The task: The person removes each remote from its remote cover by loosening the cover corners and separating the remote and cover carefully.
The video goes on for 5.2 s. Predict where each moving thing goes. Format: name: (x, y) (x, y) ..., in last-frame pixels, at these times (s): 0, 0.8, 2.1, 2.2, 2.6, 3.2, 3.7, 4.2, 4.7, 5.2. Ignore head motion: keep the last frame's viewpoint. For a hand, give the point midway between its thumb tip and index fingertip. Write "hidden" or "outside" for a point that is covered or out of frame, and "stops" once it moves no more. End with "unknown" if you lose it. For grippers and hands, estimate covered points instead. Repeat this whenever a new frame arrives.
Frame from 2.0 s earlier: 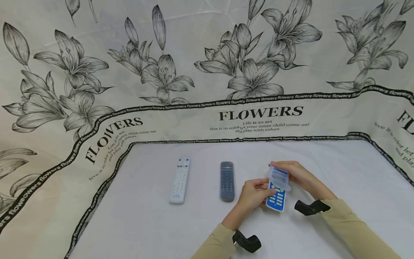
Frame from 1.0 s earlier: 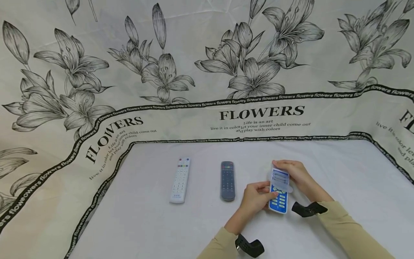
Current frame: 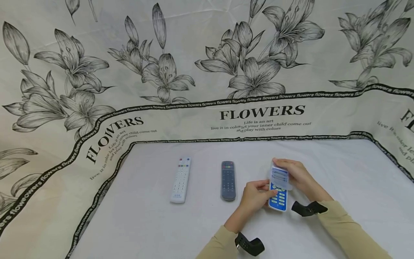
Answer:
blue and white remote: (279, 189) (277, 181) (277, 183) (282, 189) (281, 187) (280, 189) (280, 190) (273, 182) (276, 183) (278, 185)
clear silicone remote cover: (280, 177) (275, 167) (277, 169) (283, 173) (280, 169) (281, 167) (280, 165) (272, 162) (274, 163) (276, 163)
right hand: (279, 159) (285, 157) (287, 155) (288, 154) (286, 153) (282, 152) (284, 148) (281, 156) (283, 156) (286, 155)

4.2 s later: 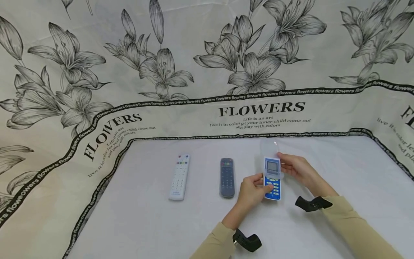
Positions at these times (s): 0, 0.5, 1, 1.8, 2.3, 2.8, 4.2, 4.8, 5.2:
blue and white remote: (272, 179) (276, 180) (277, 182) (278, 187) (280, 188) (279, 190) (272, 180) stops
clear silicone remote cover: (271, 159) (273, 160) (275, 161) (276, 159) (278, 159) (279, 156) (286, 164) (292, 173) (295, 177)
left hand: (274, 179) (277, 182) (279, 183) (280, 187) (282, 188) (282, 189) (277, 182) stops
right hand: (281, 153) (283, 154) (286, 152) (287, 151) (288, 150) (289, 147) (296, 154) (301, 160) (304, 165)

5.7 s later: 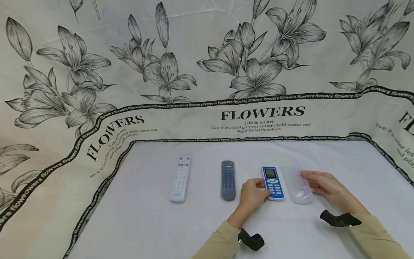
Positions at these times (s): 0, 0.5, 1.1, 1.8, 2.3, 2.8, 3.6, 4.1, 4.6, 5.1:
left hand: (274, 185) (271, 186) (249, 183) (230, 184) (223, 175) (224, 168) (228, 168) (229, 172) stops
right hand: (305, 172) (310, 174) (307, 173) (283, 179) (261, 176) (247, 169) (240, 168) stops

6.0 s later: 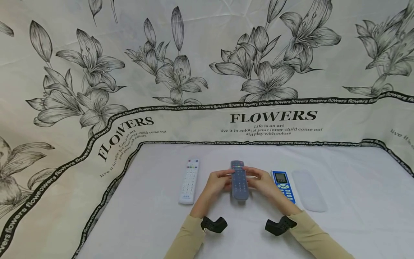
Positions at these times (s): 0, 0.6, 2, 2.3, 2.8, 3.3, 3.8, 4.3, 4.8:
black remote: (239, 181) (240, 180) (241, 173) (241, 170) (240, 166) (238, 167) (238, 172) (238, 178) (237, 181)
translucent silicone remote cover: (239, 182) (240, 181) (241, 173) (241, 170) (240, 167) (238, 170) (238, 175) (238, 180) (237, 183)
left hand: (239, 175) (240, 176) (239, 170) (240, 168) (240, 166) (240, 165) (240, 168) (239, 172) (238, 176)
right hand: (251, 173) (251, 174) (251, 171) (251, 168) (250, 166) (250, 165) (251, 165) (249, 172) (249, 177)

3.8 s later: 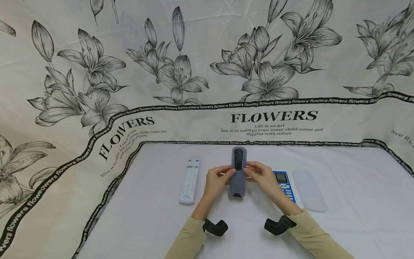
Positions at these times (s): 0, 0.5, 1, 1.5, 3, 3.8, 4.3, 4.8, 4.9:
black remote: (238, 172) (238, 178) (237, 181) (237, 185) stops
translucent silicone remote cover: (238, 175) (238, 180) (237, 183) (237, 187) stops
left hand: (240, 168) (240, 172) (239, 176) (238, 180) (235, 163) (237, 166) stops
right hand: (251, 165) (250, 172) (250, 177) (249, 181) (249, 168) (247, 168) stops

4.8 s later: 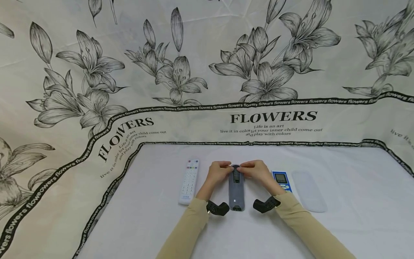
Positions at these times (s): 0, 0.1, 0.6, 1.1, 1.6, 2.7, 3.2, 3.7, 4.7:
right hand: (245, 167) (246, 167) (245, 166) (246, 166) (245, 168) (247, 167) (248, 164) (249, 163) (247, 157)

